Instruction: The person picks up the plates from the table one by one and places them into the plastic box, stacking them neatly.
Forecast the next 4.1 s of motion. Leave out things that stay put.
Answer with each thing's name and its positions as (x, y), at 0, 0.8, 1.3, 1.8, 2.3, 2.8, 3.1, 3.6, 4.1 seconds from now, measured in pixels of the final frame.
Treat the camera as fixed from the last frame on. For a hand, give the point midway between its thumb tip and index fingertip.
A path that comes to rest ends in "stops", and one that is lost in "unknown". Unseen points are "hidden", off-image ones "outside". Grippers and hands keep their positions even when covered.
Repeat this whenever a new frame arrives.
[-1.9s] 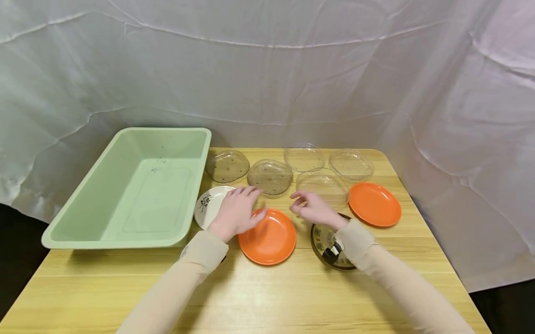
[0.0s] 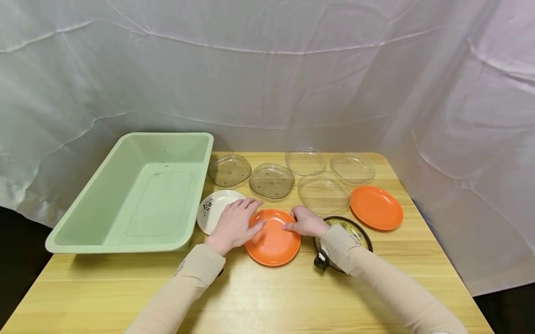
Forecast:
orange plate: (273, 238) (283, 227) (284, 225) (285, 219) (287, 212) (285, 207) (284, 205) (280, 200) (277, 200)
left hand: (265, 211) (267, 199) (264, 195) (261, 187) stops
right hand: (289, 226) (297, 211) (296, 208) (300, 204) (305, 198) (305, 192) (303, 191) (300, 188) (297, 188)

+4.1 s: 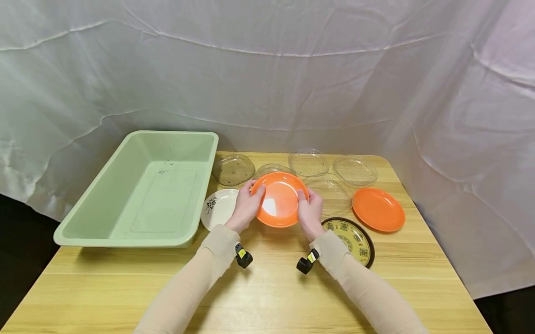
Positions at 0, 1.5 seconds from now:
orange plate: (280, 199) (275, 185)
left hand: (265, 184) (260, 168)
right hand: (300, 188) (299, 177)

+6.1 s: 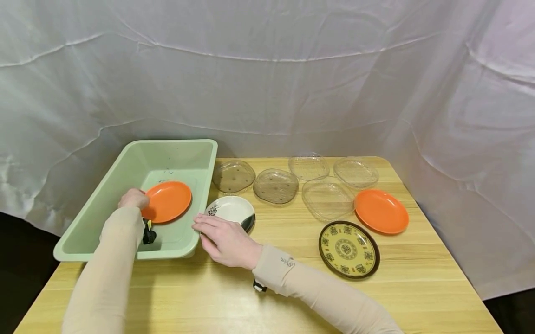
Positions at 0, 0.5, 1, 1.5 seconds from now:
left hand: (146, 198) (147, 202) (145, 183) (163, 154)

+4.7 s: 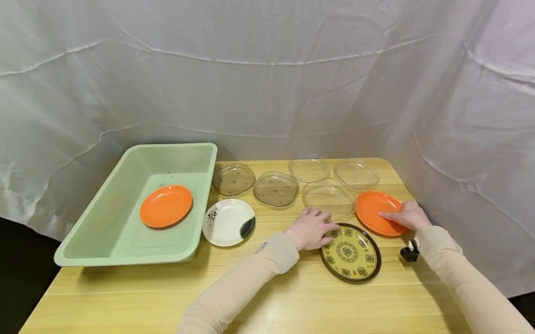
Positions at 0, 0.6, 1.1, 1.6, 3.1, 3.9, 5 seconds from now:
orange plate: (382, 213) (382, 212) (383, 209) (385, 206) (353, 192) (322, 199) (299, 205)
left hand: (340, 233) (336, 233) (333, 232) (334, 230) (302, 188) (285, 178) (286, 185)
right hand: (391, 216) (395, 207) (395, 203) (397, 201) (367, 188) (336, 192) (312, 196)

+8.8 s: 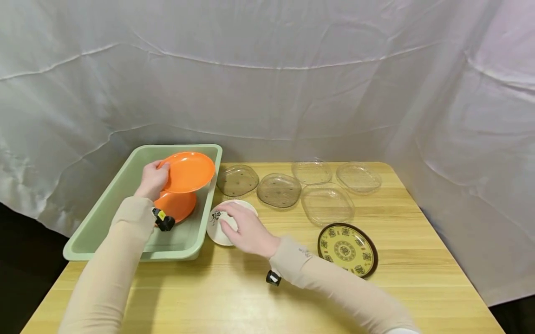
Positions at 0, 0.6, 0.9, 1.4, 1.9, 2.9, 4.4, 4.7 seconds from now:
orange plate: (186, 173) (168, 183) (165, 192) (166, 199) (167, 201) hidden (173, 205) (174, 205)
left hand: (170, 161) (152, 174) (148, 181) (148, 187) (150, 189) unknown
right hand: (219, 214) (198, 232) stops

